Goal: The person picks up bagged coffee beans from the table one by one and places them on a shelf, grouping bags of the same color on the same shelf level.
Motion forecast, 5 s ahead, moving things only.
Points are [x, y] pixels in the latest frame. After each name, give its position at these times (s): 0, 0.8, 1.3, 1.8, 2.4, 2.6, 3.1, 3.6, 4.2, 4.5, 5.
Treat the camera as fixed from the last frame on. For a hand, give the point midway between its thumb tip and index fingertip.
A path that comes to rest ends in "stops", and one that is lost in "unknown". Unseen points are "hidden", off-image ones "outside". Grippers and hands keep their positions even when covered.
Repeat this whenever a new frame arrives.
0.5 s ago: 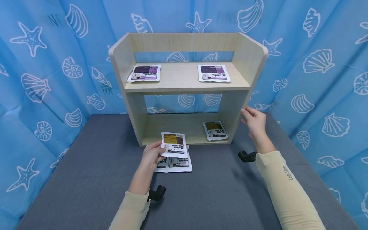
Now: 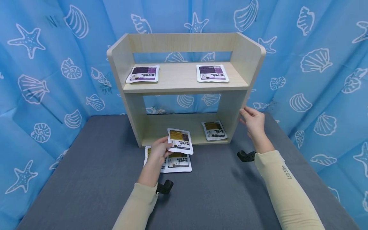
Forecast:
yellow and white coffee bag: [180, 141] [188, 136] [191, 134] [192, 131] stops
left hand: [174, 141] [183, 136] [187, 134] [188, 131] [190, 132] [191, 131] [189, 134] [185, 134] [182, 133] [182, 132] [177, 137]

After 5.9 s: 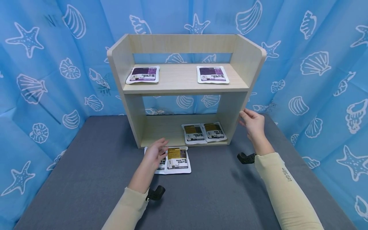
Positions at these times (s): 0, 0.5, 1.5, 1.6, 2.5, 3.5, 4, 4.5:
yellow and white coffee bag: [156, 161] [156, 161] [156, 161] [156, 161] [156, 161] [155, 159] [154, 158] [151, 154]
left hand: [168, 141] [162, 145] [151, 148] [149, 148] [145, 154] [151, 157] [150, 156] [146, 153]

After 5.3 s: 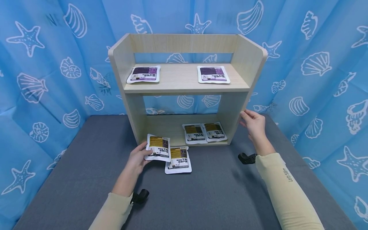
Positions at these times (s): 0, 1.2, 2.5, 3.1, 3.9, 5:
yellow and white coffee bag: [158, 148] [166, 140] [171, 134] stops
left hand: [154, 146] [162, 139] [167, 133] [169, 133] [166, 133] [161, 146]

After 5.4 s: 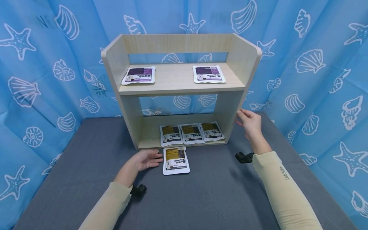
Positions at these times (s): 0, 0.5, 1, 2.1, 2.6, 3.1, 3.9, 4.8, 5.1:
yellow and white coffee bag: [176, 160] [176, 160] [178, 160] [178, 160] [176, 160] [171, 156] [163, 142] [161, 137] [160, 137]
left hand: [162, 152] [166, 153] [170, 154] [172, 152] [169, 153] [164, 149] [155, 138] [155, 133] [152, 135]

